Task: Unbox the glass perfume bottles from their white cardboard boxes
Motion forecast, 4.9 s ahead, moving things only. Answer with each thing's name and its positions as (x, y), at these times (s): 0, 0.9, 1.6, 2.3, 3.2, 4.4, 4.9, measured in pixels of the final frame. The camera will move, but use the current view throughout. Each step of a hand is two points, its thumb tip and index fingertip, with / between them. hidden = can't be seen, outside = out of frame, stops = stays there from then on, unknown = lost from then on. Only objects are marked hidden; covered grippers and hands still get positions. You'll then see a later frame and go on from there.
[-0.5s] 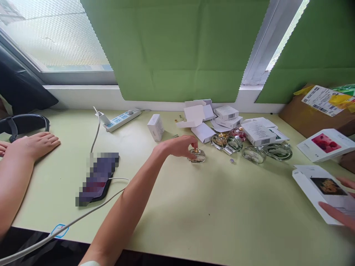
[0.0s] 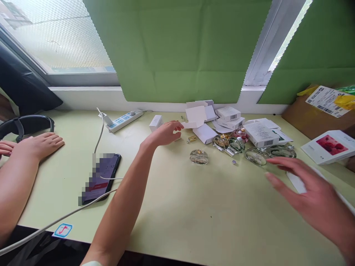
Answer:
oval glass perfume bottle: (199, 157) (200, 159) (202, 161) (202, 162) (206, 160) stops
small gold bottle cap: hidden hidden hidden (207, 142) (207, 150) (208, 154) (209, 153)
left hand: (179, 135)/(182, 131) (182, 122)/(179, 119) (178, 114)/(180, 111) (204, 143)/(211, 141) (208, 150)/(215, 147) (211, 150)/(214, 153) (213, 150)/(213, 151)
right hand: (271, 177)/(269, 162) (206, 164)/(202, 151) (208, 166)/(205, 154) (210, 167)/(206, 155) (212, 164)/(210, 153) stops

